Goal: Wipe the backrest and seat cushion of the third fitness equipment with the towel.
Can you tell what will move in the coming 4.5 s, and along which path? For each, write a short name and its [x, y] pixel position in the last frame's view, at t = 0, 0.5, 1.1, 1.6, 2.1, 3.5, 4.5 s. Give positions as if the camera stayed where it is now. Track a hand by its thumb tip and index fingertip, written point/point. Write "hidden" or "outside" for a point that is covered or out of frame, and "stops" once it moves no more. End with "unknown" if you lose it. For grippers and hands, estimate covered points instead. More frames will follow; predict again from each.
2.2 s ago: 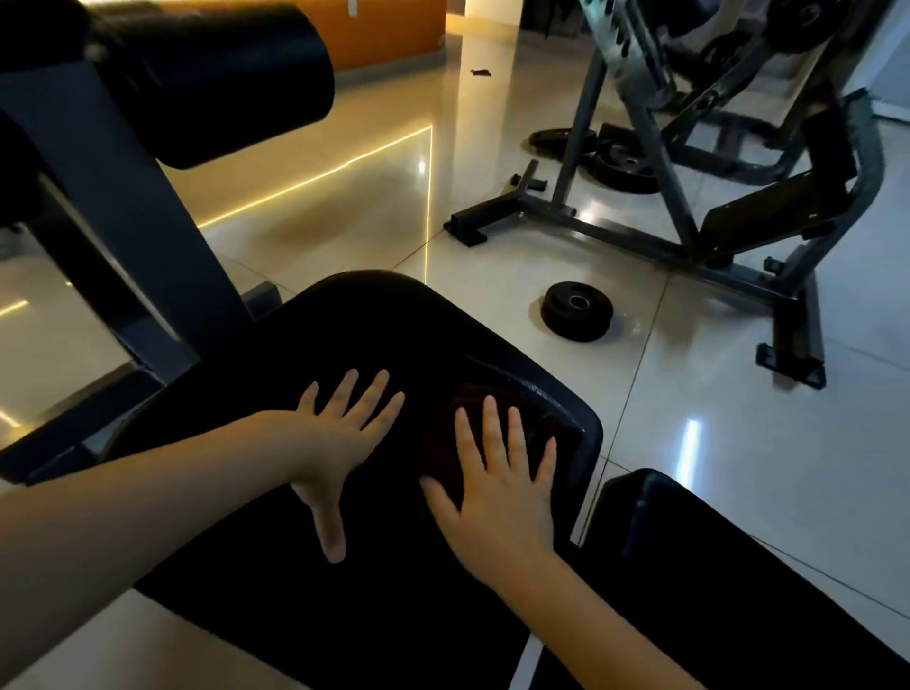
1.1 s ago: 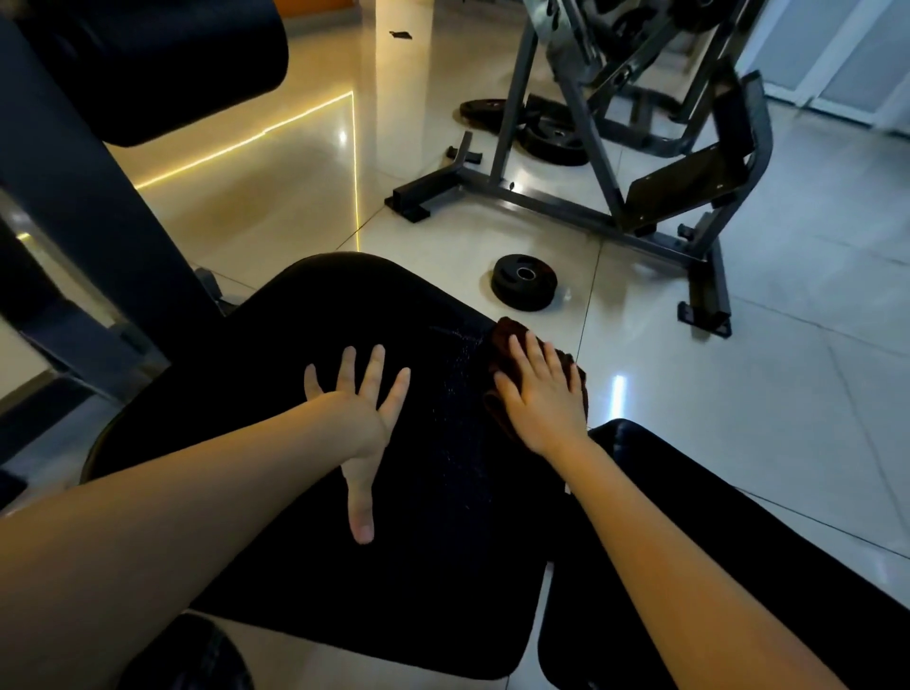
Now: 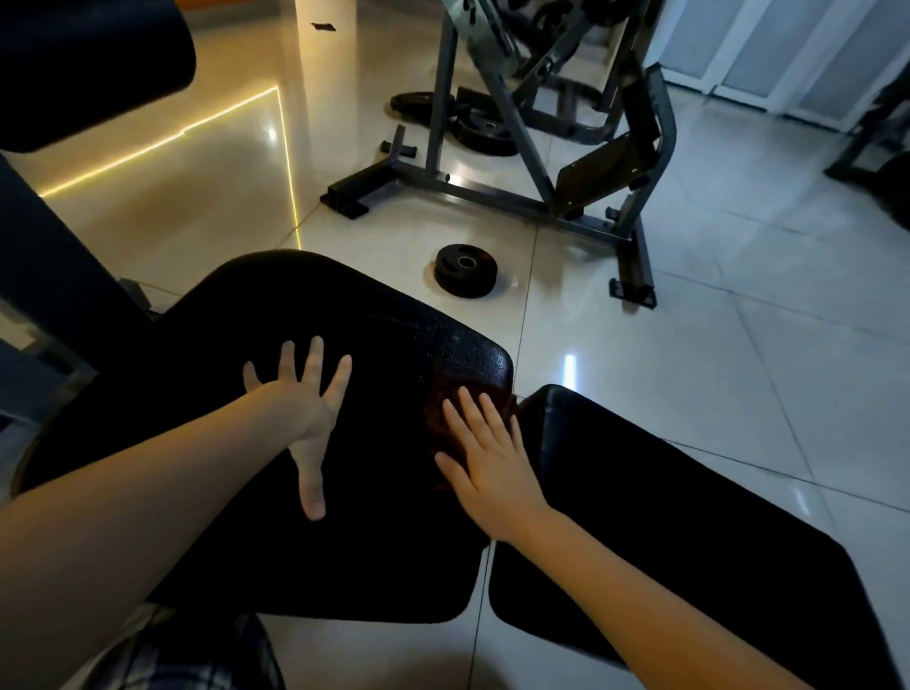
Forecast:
dark red towel: [469, 427] [472, 357] [464, 415] [462, 415] [463, 355] [426, 438] [381, 349]
left hand: [314, 516]/[342, 357] [314, 513]/[350, 360] [314, 515]/[344, 361] [316, 519]/[344, 359] [318, 514]/[345, 363] [286, 443]/[308, 314] [291, 445]/[305, 314]
right hand: [436, 451]/[447, 395] [437, 363]/[450, 328] [425, 424]/[429, 377] [422, 425]/[429, 375] [423, 351]/[433, 317] [383, 465]/[382, 406] [337, 366]/[338, 321]

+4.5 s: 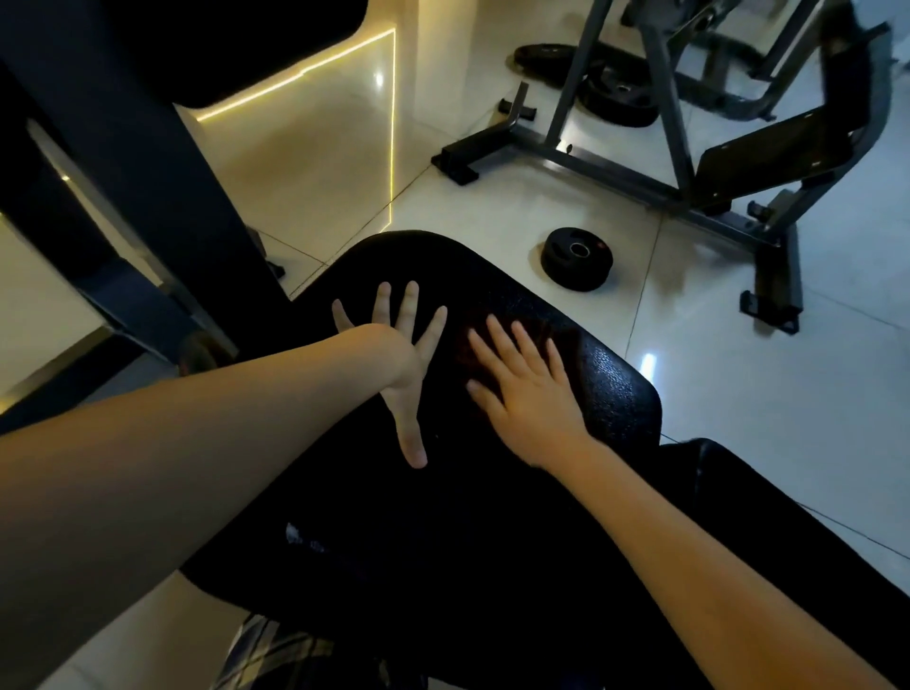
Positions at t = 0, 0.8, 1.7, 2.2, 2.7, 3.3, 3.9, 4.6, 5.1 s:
dark red towel: [518, 364] [480, 328] [447, 288] [461, 346] [397, 273] [411, 360] [394, 375] [395, 361] [482, 350]
left hand: [411, 458]/[434, 307] [376, 454]/[399, 317] [381, 455]/[389, 312] [338, 474]/[378, 330] [326, 471]/[351, 317] [245, 504]/[307, 342] [234, 511]/[290, 342] [271, 502]/[293, 332] [397, 473]/[373, 313]
right hand: [468, 377]/[471, 323] [427, 342]/[428, 290] [399, 301]/[395, 260] [409, 371]/[397, 320] [349, 284]/[345, 246] [358, 385]/[348, 327] [330, 406]/[325, 343] [330, 371]/[328, 318] [427, 349]/[430, 301]

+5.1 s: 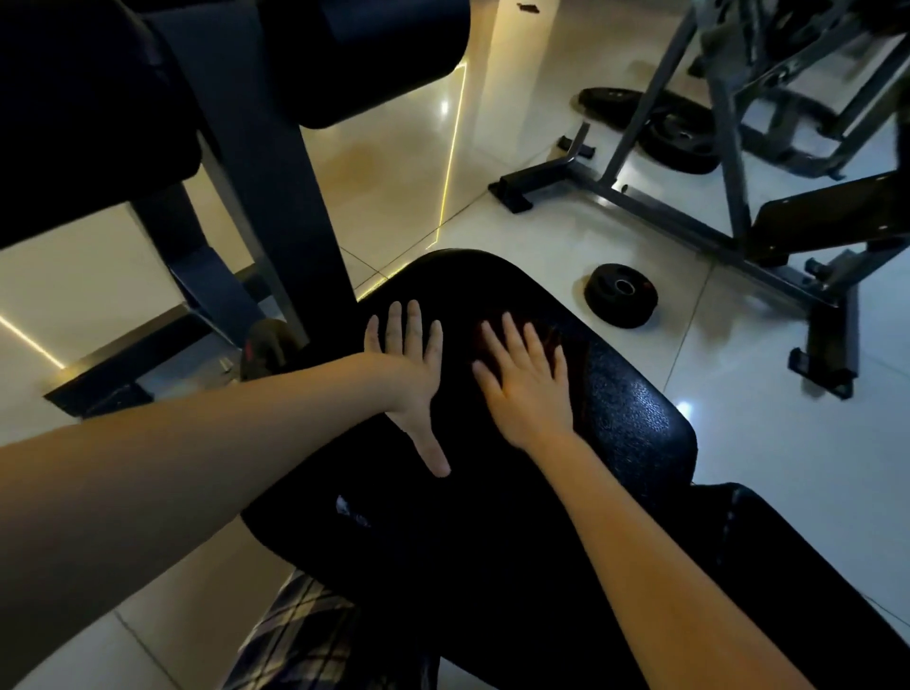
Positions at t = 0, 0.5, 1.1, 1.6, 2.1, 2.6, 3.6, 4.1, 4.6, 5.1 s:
dark red towel: [529, 367] [557, 469] [554, 382] [588, 415] [607, 507] [630, 390] [650, 433] [651, 496] [628, 588] [647, 460]
left hand: [439, 468]/[433, 320] [447, 471]/[438, 316] [452, 473]/[461, 325] [454, 472]/[465, 325] [470, 469]/[468, 323] [469, 471]/[469, 329] [523, 540]/[496, 377] [524, 532]/[495, 373] stops
right hand: [478, 359]/[485, 316] [500, 475]/[499, 414] [507, 373]/[519, 330] [536, 396]/[548, 350] [546, 510]/[561, 447] [583, 371]/[597, 339] [602, 412]/[622, 377] [596, 470]/[614, 424] [574, 581]/[595, 511] [592, 435]/[611, 395]

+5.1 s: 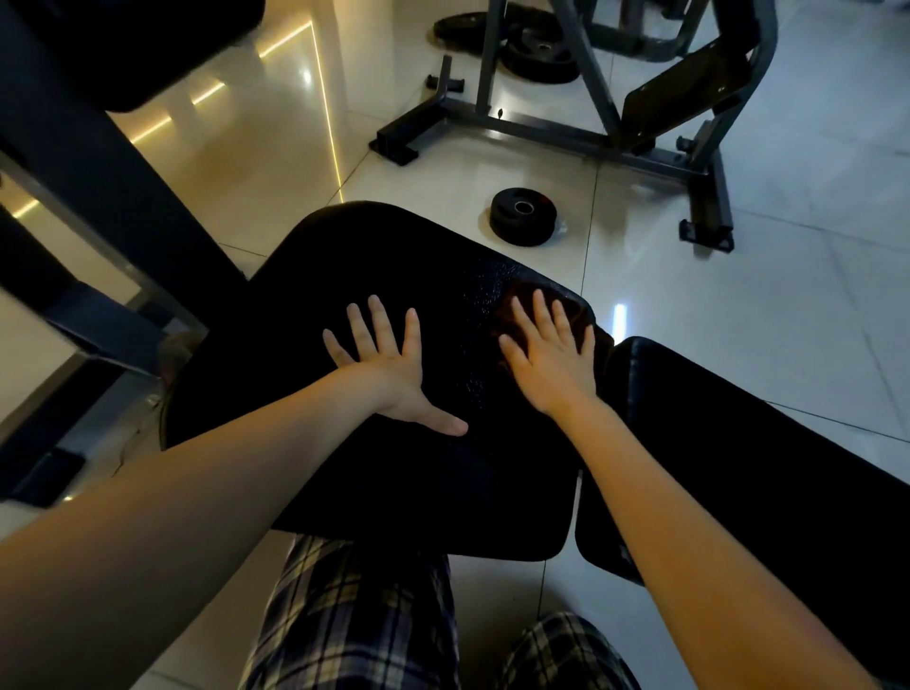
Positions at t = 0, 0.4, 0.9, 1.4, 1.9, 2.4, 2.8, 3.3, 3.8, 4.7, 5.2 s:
dark red towel: [555, 341] [540, 504] [510, 455] [491, 397] [503, 494] [421, 412] [419, 436] [429, 486] [328, 439] [408, 479] [354, 475]
left hand: [465, 433]/[405, 309] [458, 523]/[430, 383] [437, 536]/[419, 376] [435, 526]/[413, 375] [269, 537]/[299, 346] [244, 545]/[282, 356] [247, 549]/[280, 355] [234, 531]/[251, 368] [234, 517]/[232, 362] [229, 520]/[227, 367] [239, 514]/[223, 373]
right hand: [502, 336]/[512, 297] [488, 524]/[482, 461] [450, 478]/[448, 412] [436, 401]/[440, 348] [445, 526]/[437, 455] [370, 451]/[360, 388] [356, 465]/[348, 399] [387, 540]/[365, 463] [275, 505]/[253, 435] [371, 535]/[339, 474] [320, 547]/[282, 481]

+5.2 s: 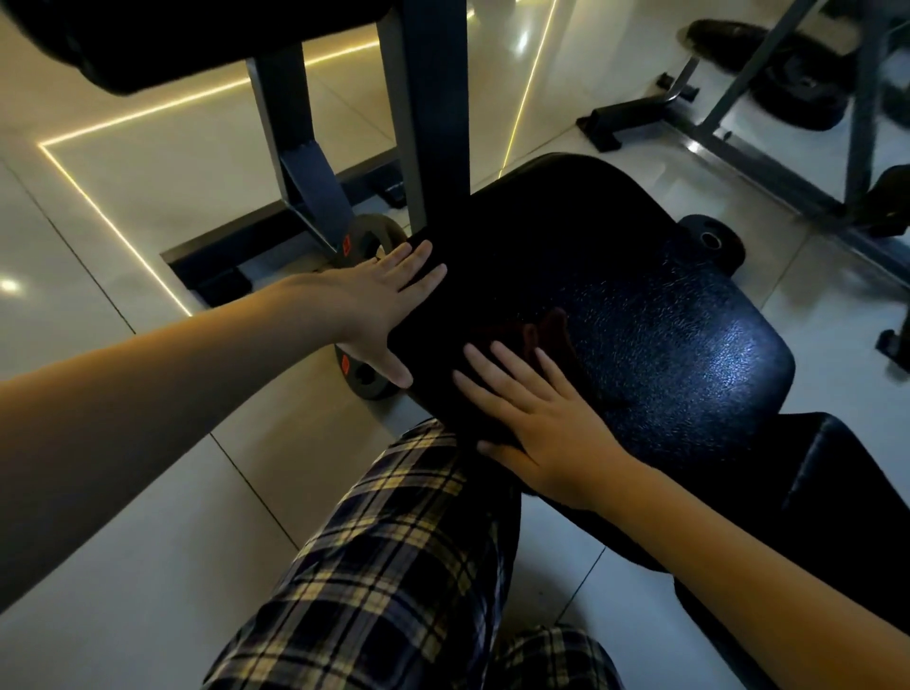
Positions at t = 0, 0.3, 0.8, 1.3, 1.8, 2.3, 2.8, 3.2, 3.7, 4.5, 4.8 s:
dark red towel: [523, 396] [530, 400] [546, 399] [495, 349] [545, 399] [441, 289] [459, 343] [454, 306] [487, 294] [543, 355] [520, 278]
left hand: [410, 379]/[444, 257] [422, 394]/[442, 265] [406, 404]/[443, 264] [399, 393]/[433, 264] [406, 380]/[389, 232] [409, 386]/[359, 239] [401, 373]/[366, 258] [410, 382]/[370, 239] [436, 397]/[402, 286] [470, 424]/[436, 277] [471, 420]/[431, 277]
right hand: [473, 439]/[457, 370] [479, 444]/[463, 381] [501, 451]/[481, 387] [439, 381]/[424, 319] [495, 448]/[474, 381] [379, 300]/[376, 245] [398, 364]/[390, 306] [392, 316]/[390, 259] [424, 302]/[424, 248] [474, 353]/[479, 294] [455, 273]/[465, 226]

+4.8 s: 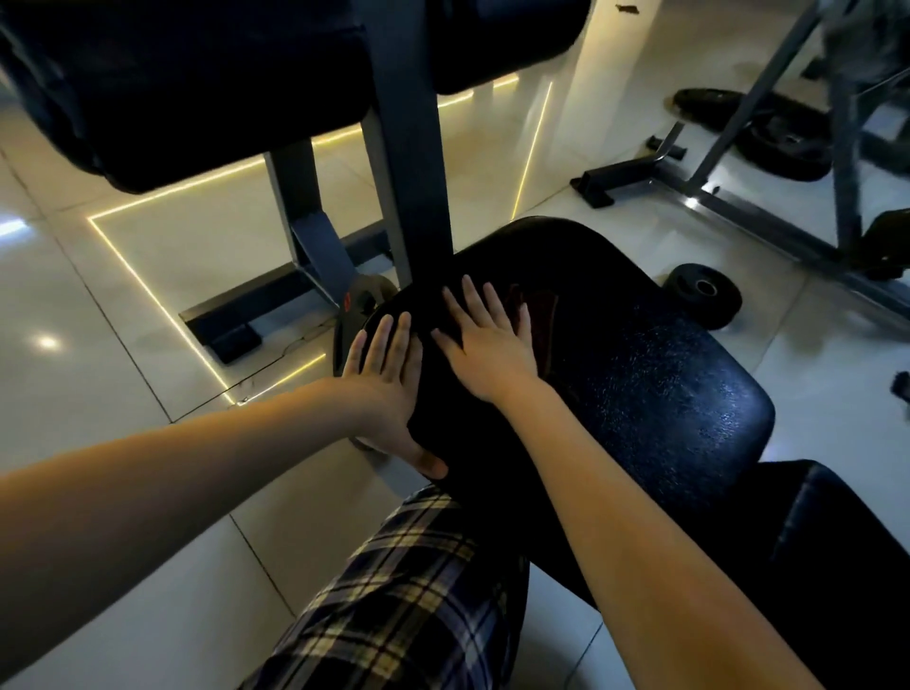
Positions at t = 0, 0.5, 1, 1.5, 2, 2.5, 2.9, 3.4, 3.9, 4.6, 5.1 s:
dark red towel: [498, 333] [556, 457] [547, 413] [570, 363] [588, 448] [604, 427] [591, 272] outside outside [276, 24] [126, 1]
left hand: [448, 471]/[413, 334] [455, 475]/[421, 331] [464, 460]/[419, 326] [482, 462]/[439, 322] [484, 460]/[440, 322] [595, 381]/[595, 357] [656, 155]/[625, 149] outside outside [163, 116]/outside [78, 70]/outside
right hand: [436, 329]/[447, 286] [490, 467]/[493, 407] [483, 414]/[490, 359] [515, 359]/[525, 317] [530, 452]/[536, 393] [677, 372]/[602, 377] [699, 233]/[615, 229] outside outside outside outside

